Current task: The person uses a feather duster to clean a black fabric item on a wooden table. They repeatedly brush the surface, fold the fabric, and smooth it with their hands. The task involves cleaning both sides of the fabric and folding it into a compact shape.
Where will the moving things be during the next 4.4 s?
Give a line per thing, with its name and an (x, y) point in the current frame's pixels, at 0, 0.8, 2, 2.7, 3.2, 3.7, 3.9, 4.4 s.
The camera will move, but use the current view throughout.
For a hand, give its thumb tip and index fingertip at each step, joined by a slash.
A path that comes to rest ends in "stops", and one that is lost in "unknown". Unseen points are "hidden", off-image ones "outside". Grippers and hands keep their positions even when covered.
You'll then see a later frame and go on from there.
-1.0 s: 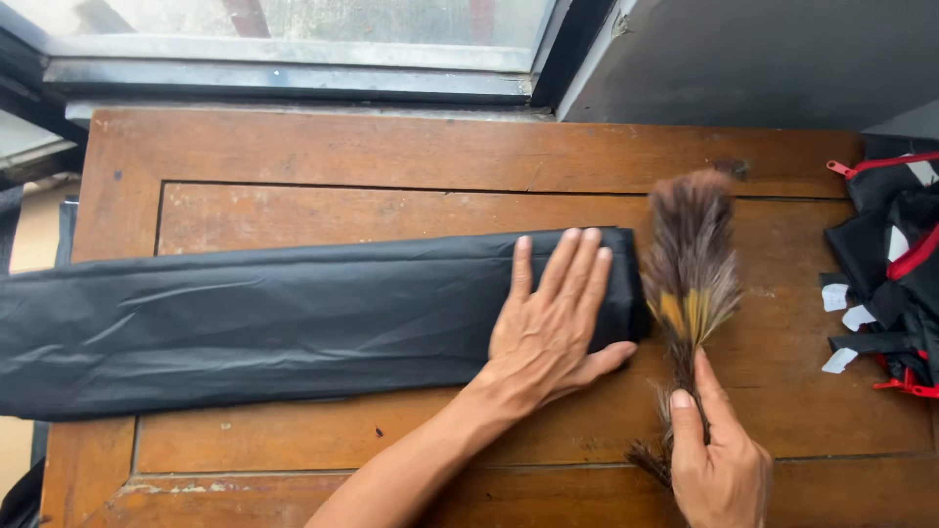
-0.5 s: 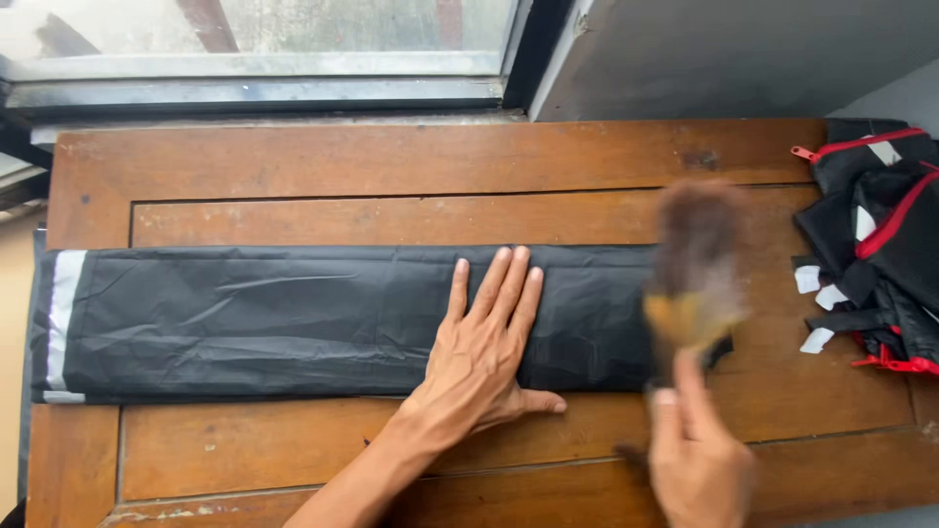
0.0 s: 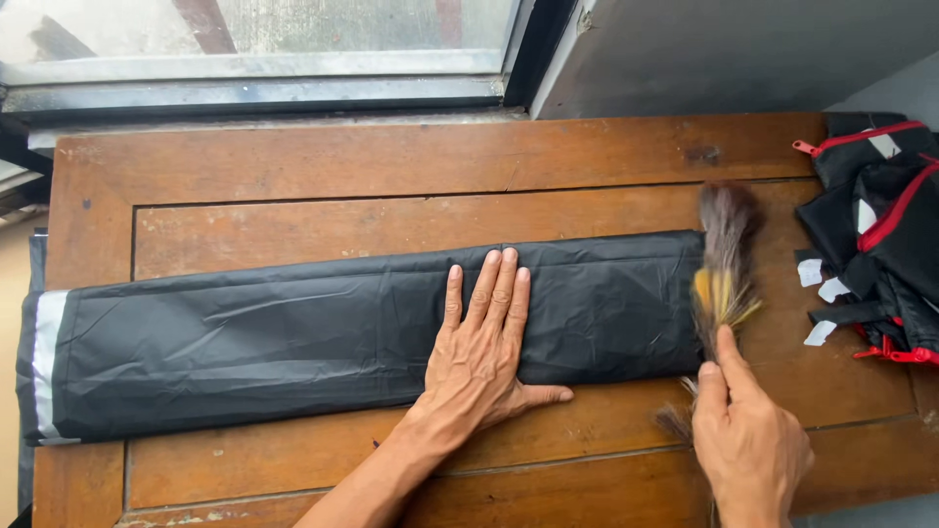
brown feather duster: (722, 298) (561, 325) (688, 297) (666, 281) (622, 283) (549, 303) (544, 303) (543, 294)
folded black fabric with silver stripe: (379, 331) (398, 329) (397, 329) (455, 311) (449, 313) (444, 317) stops
left hand: (571, 400)/(524, 270) (573, 394)/(529, 277) (581, 390)/(536, 268) (552, 383)/(508, 262) (550, 383)/(503, 265) (544, 383)/(496, 265) stops
right hand: (704, 370)/(718, 331) (592, 397)/(595, 351) (686, 374)/(694, 331) (651, 365)/(659, 321) (616, 369)/(620, 323) (576, 378)/(573, 330) (575, 380)/(570, 333) (569, 366)/(567, 316)

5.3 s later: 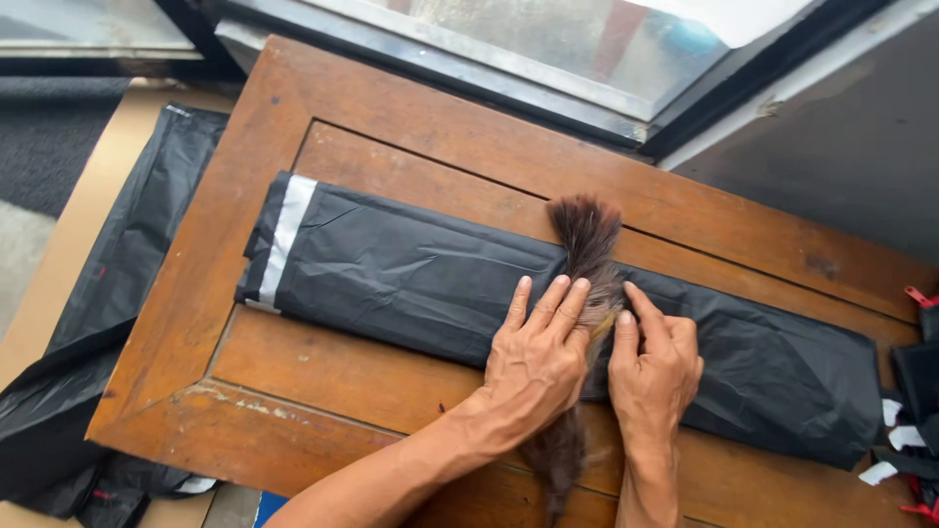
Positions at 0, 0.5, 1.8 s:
brown feather duster: (584, 315) (531, 303) (347, 278)
folded black fabric with silver stripe: (555, 315) (533, 315) (512, 313)
left hand: (578, 346)/(586, 316) (528, 344)/(539, 291) (360, 328)/(384, 271)
right hand: (626, 318)/(631, 286) (548, 284)/(564, 251) (472, 272)/(508, 240)

